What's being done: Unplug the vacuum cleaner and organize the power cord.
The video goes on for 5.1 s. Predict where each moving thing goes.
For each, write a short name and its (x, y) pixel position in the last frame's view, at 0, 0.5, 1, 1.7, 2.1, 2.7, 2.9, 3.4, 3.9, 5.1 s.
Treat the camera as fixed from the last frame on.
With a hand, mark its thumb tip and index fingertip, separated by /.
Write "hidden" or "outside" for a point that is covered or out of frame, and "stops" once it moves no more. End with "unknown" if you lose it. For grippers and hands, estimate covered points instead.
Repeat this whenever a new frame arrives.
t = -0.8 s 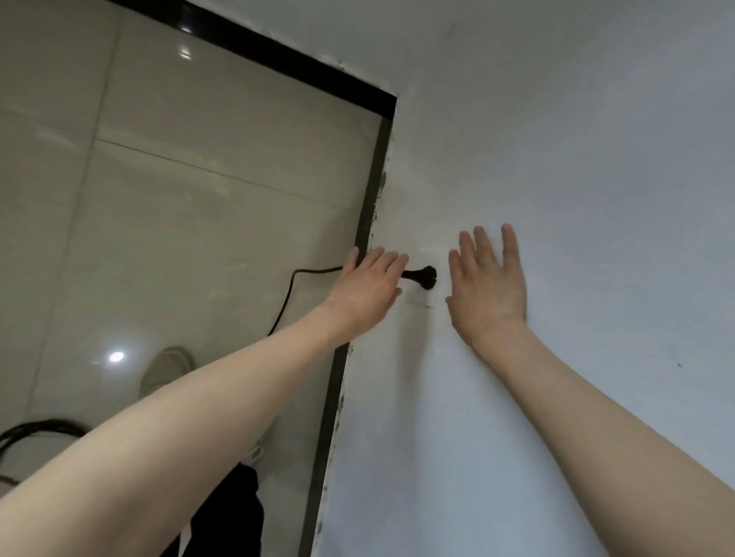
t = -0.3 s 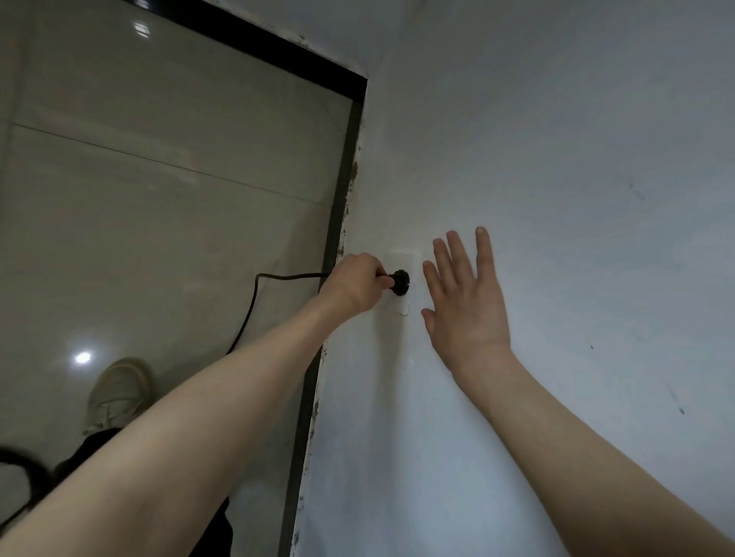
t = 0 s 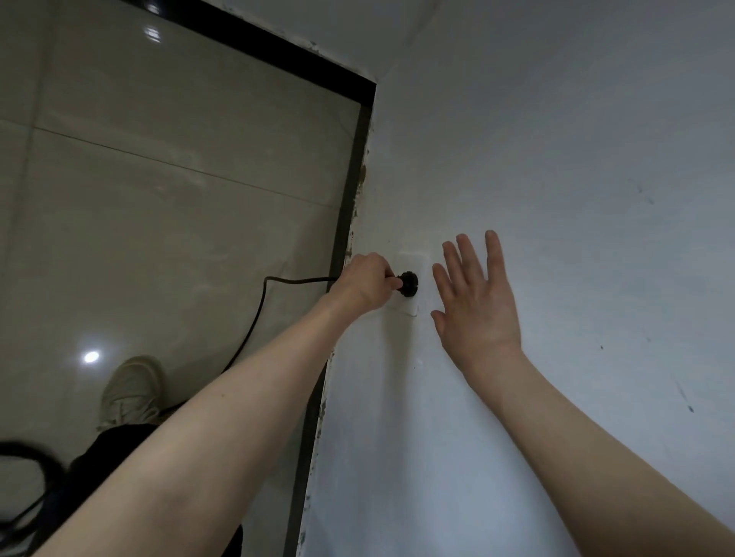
black power cord with plug: (316, 279) (214, 332) (113, 451) outside outside outside outside outside hidden hidden
left hand: (395, 275)/(385, 279) (226, 282)/(230, 286) outside outside outside outside outside outside unknown
right hand: (428, 306)/(428, 252) (407, 319)/(409, 267) (199, 405)/(217, 370) outside (82, 525)/(97, 523) (45, 481)/(61, 470) (9, 512)/(12, 508) outside unknown

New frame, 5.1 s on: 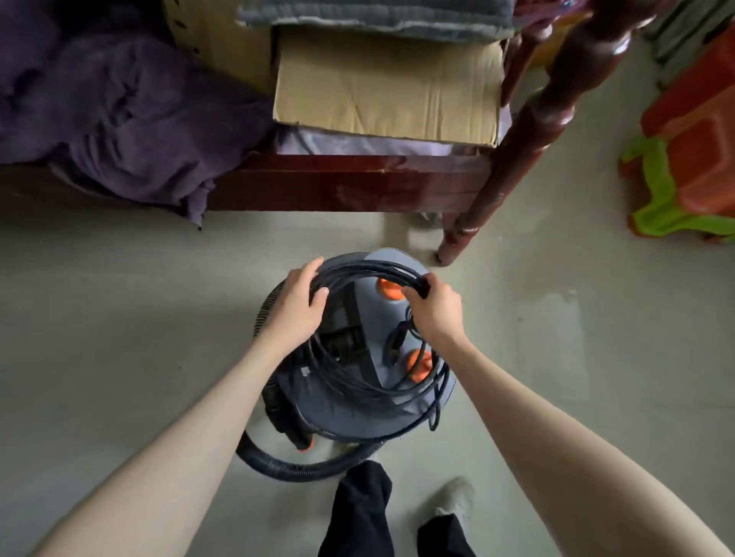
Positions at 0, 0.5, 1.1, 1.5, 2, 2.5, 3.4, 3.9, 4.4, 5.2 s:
black power cord with plug: (370, 333) (381, 327) (446, 319) (515, 286) (556, 283) (626, 295) (694, 208) (689, 128) (687, 61) (682, 22)
gray canister vacuum cleaner: (356, 356) (358, 343) (422, 350) (485, 321) (536, 316) (603, 328) (669, 244) (663, 162) (662, 89) (672, 48)
left hand: (325, 289)/(322, 261) (357, 328)/(329, 280) (420, 337)/(396, 299) (495, 317)/(465, 278) (502, 273)/(493, 232) (574, 291)/(551, 255) (640, 207)/(622, 175) (645, 122)/(630, 93) (643, 59)/(630, 32) (642, 27)/(627, 3)
right hand: (406, 287)/(411, 292) (373, 341)/(388, 318) (449, 330)/(444, 301) (538, 290)/(524, 262) (535, 294)/(533, 271) (611, 312)/(598, 294) (674, 226)/(668, 206) (670, 143)/(665, 125) (669, 76)/(662, 61) (672, 33)/(660, 23)

